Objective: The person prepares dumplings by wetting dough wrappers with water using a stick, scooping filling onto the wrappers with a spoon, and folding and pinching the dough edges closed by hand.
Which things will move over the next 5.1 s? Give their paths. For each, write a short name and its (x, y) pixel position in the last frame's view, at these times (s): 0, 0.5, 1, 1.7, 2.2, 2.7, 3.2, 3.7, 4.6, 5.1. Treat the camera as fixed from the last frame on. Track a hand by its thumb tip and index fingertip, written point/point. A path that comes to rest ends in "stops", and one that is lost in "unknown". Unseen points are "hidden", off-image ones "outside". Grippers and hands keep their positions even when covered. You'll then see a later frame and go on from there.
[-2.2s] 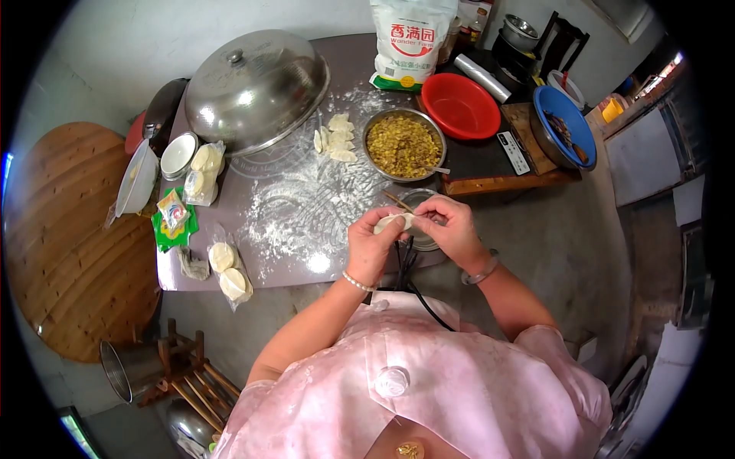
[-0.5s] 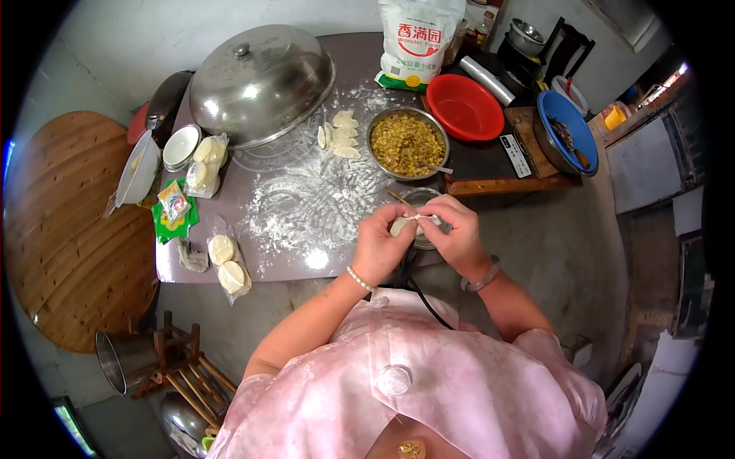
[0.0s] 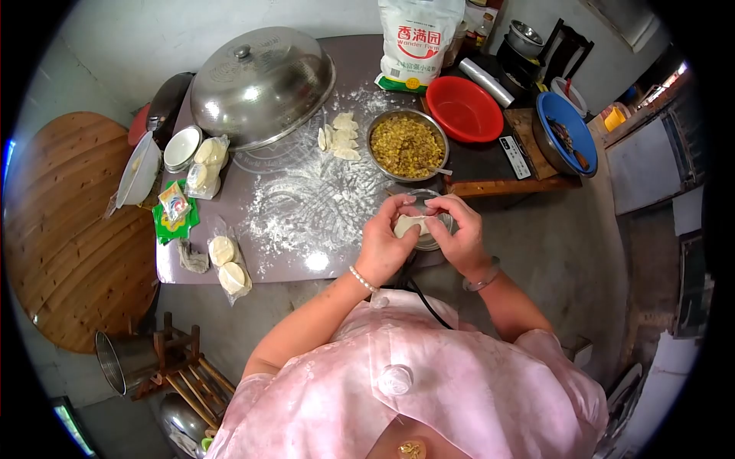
left hand: (417, 228)/(412, 201) (412, 223)/(411, 211) (411, 225)/(411, 219) (412, 229)/(405, 200) (409, 225)/(408, 213) (408, 224)/(409, 219) (406, 226)/(406, 219) stops
right hand: (427, 220)/(433, 212) (427, 219)/(431, 215) (422, 228)/(426, 219) (423, 224)/(428, 216) (422, 222)/(423, 219) (418, 223)/(420, 219) (417, 224)/(422, 219) (413, 220)/(417, 214) (410, 222)/(412, 215) (409, 221)/(409, 214)

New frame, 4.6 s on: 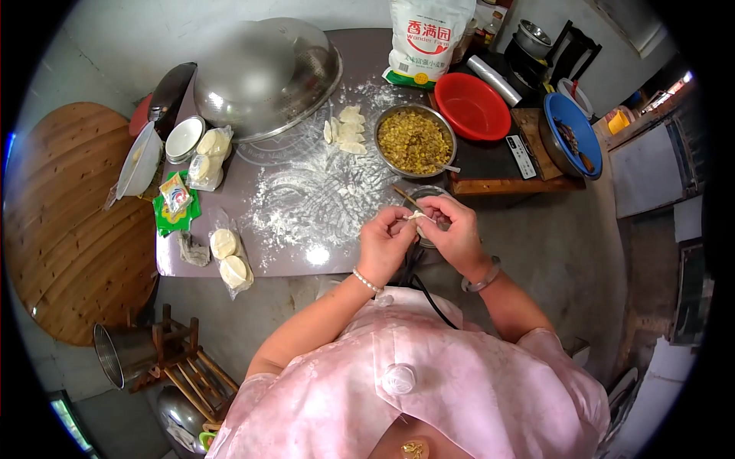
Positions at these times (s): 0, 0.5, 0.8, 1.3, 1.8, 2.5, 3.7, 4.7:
folded white dumpling: (418, 223) (420, 229) (416, 226) (416, 221) (407, 208) (376, 203) (332, 147) (334, 148)
wooden stick: (408, 199) (408, 199) (408, 199) (408, 199) hidden hidden (401, 184) (392, 201)
left hand: (414, 220)/(413, 217) (411, 221)/(413, 218) (402, 212)/(406, 211) (393, 209)/(396, 205) (416, 233)/(417, 235) (377, 207)/(380, 202) (335, 153)/(332, 152) (231, 265)/(231, 250)
right hand: (421, 219)/(423, 213) (419, 218)/(419, 211) (417, 225)/(410, 205) (413, 228)/(407, 214) (406, 216)/(403, 204) (385, 217)/(380, 194) (424, 211)/(421, 207) (418, 212)/(414, 211)

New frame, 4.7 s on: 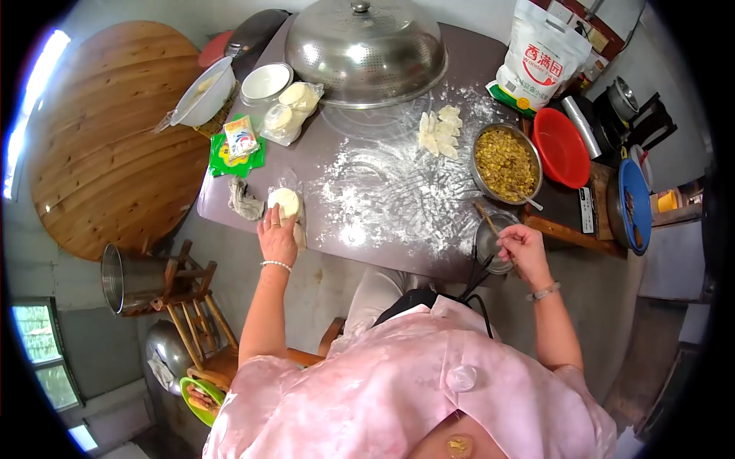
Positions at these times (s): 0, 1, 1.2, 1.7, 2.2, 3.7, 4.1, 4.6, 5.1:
round dough wrapper: hidden (290, 237) (291, 237) (301, 211) (400, 214) (448, 231) (456, 234) (443, 235) (426, 235)
wooden stick: (490, 223) (488, 222) (488, 223) (488, 222) hidden (494, 226) (512, 235) (508, 241) (512, 233)
left hand: (288, 230)/(293, 215) (289, 225)/(292, 218) (290, 228)/(293, 219) (304, 214)/(302, 213) (374, 209)/(376, 206) (430, 206)/(455, 207) (441, 211)/(464, 214) (429, 213)/(449, 213) (409, 214)/(428, 212)
right hand: (503, 239)/(500, 236) (500, 243)/(496, 240) (501, 243)/(497, 240) (498, 239)/(495, 236) (474, 222)/(476, 204) (503, 247)/(506, 237) (522, 258)/(519, 247) (516, 260)/(523, 250) (511, 259)/(515, 244)

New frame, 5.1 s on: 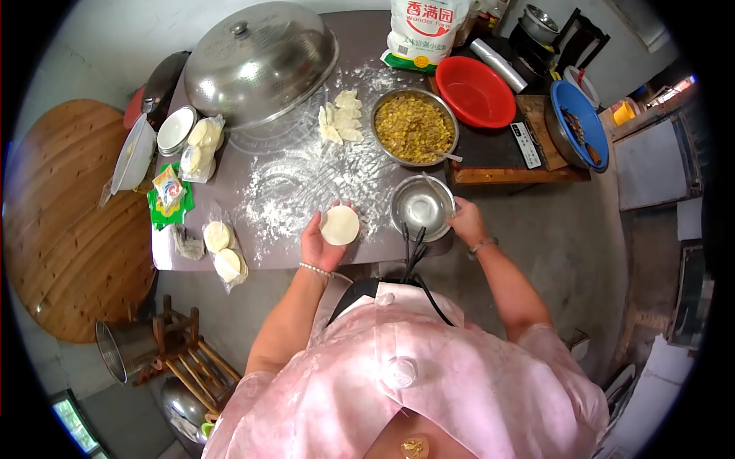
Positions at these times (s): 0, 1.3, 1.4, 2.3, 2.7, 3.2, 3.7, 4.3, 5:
round dough wrapper: (340, 225) (360, 223) (363, 224) (375, 226) (372, 228) (385, 226) (372, 225) (381, 217) (368, 212)
wooden stick: (439, 194) (401, 217) (405, 212) (412, 215) (407, 211) (396, 217) (401, 214) (392, 221) (400, 216)
small steel water bowl: (421, 208) (388, 221) stops
left hand: (316, 211)/(337, 202) (338, 210)/(362, 201) (344, 209)/(365, 199) (358, 211)/(380, 206) (339, 207)/(376, 206) (347, 204)/(391, 204) (331, 208)/(377, 205) (338, 203)/(383, 197) (324, 201)/(369, 190)
right hand: (447, 220)/(448, 204) (420, 223)/(411, 218) (427, 217)/(417, 210) (429, 220)/(420, 213) (433, 218)/(423, 212) (419, 229)/(411, 220) (423, 224)/(417, 218) (425, 236)/(411, 224) (430, 225)/(421, 217)

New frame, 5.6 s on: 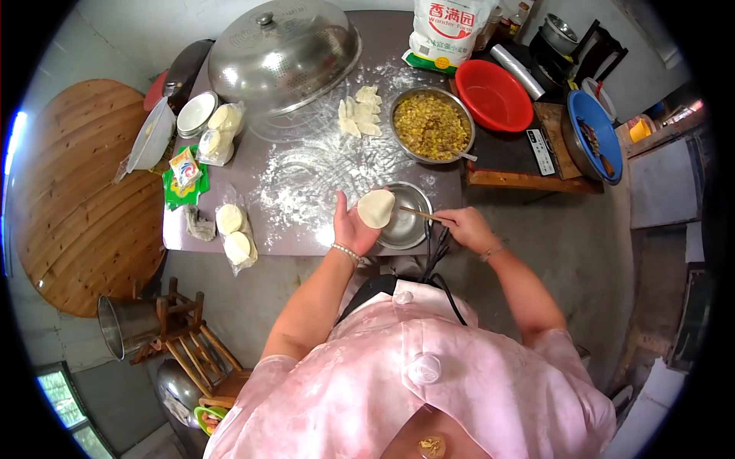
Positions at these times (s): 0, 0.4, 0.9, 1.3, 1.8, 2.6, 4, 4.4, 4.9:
round dough wrapper: (376, 209) (384, 208) (380, 208) (373, 207) (365, 207) (368, 206) (384, 201) (391, 188) (386, 197)
wooden stick: (420, 213) (419, 217) (414, 230) (426, 223) (427, 198) (407, 191) (414, 201) stops
metal spoon: (465, 155) (465, 155) (465, 155) (465, 155) (465, 155) (465, 155) (455, 151) (458, 149) (455, 138)
right hand: (444, 222)/(435, 214) (447, 231)/(436, 219) (444, 238)/(433, 228) (447, 230)/(444, 228) (440, 217)/(442, 216) (416, 212)/(425, 209) (473, 150)/(469, 153) (476, 148)/(471, 149) (473, 147)/(468, 140)

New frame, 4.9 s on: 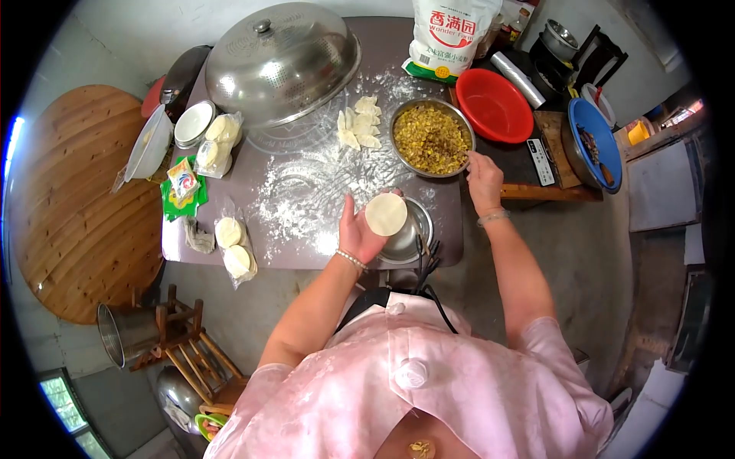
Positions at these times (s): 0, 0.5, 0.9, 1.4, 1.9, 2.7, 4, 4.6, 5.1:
round dough wrapper: (386, 215) (385, 217) (388, 215) (391, 211) (387, 192) (388, 195) (390, 214) (399, 225) (404, 230)
metal spoon: (456, 154) (451, 158) (460, 168) (463, 166) (419, 186) (421, 190) (447, 172) (460, 181) (460, 181)
left hand: (347, 194)/(388, 189) (343, 197)/(388, 192) (346, 196)/(390, 191) (351, 191)/(394, 187) (346, 176)/(389, 166) (350, 177)/(389, 168) (353, 191)/(395, 186) (361, 196)/(407, 197) (381, 205)/(412, 203)
right hand: (474, 162)/(469, 155) (463, 157)/(457, 162) (479, 168)/(474, 170) (483, 168)/(478, 169) (450, 189)/(443, 187) (454, 201)/(445, 195) (442, 212)/(437, 200) (428, 237)/(424, 230) (424, 242)/(427, 237)

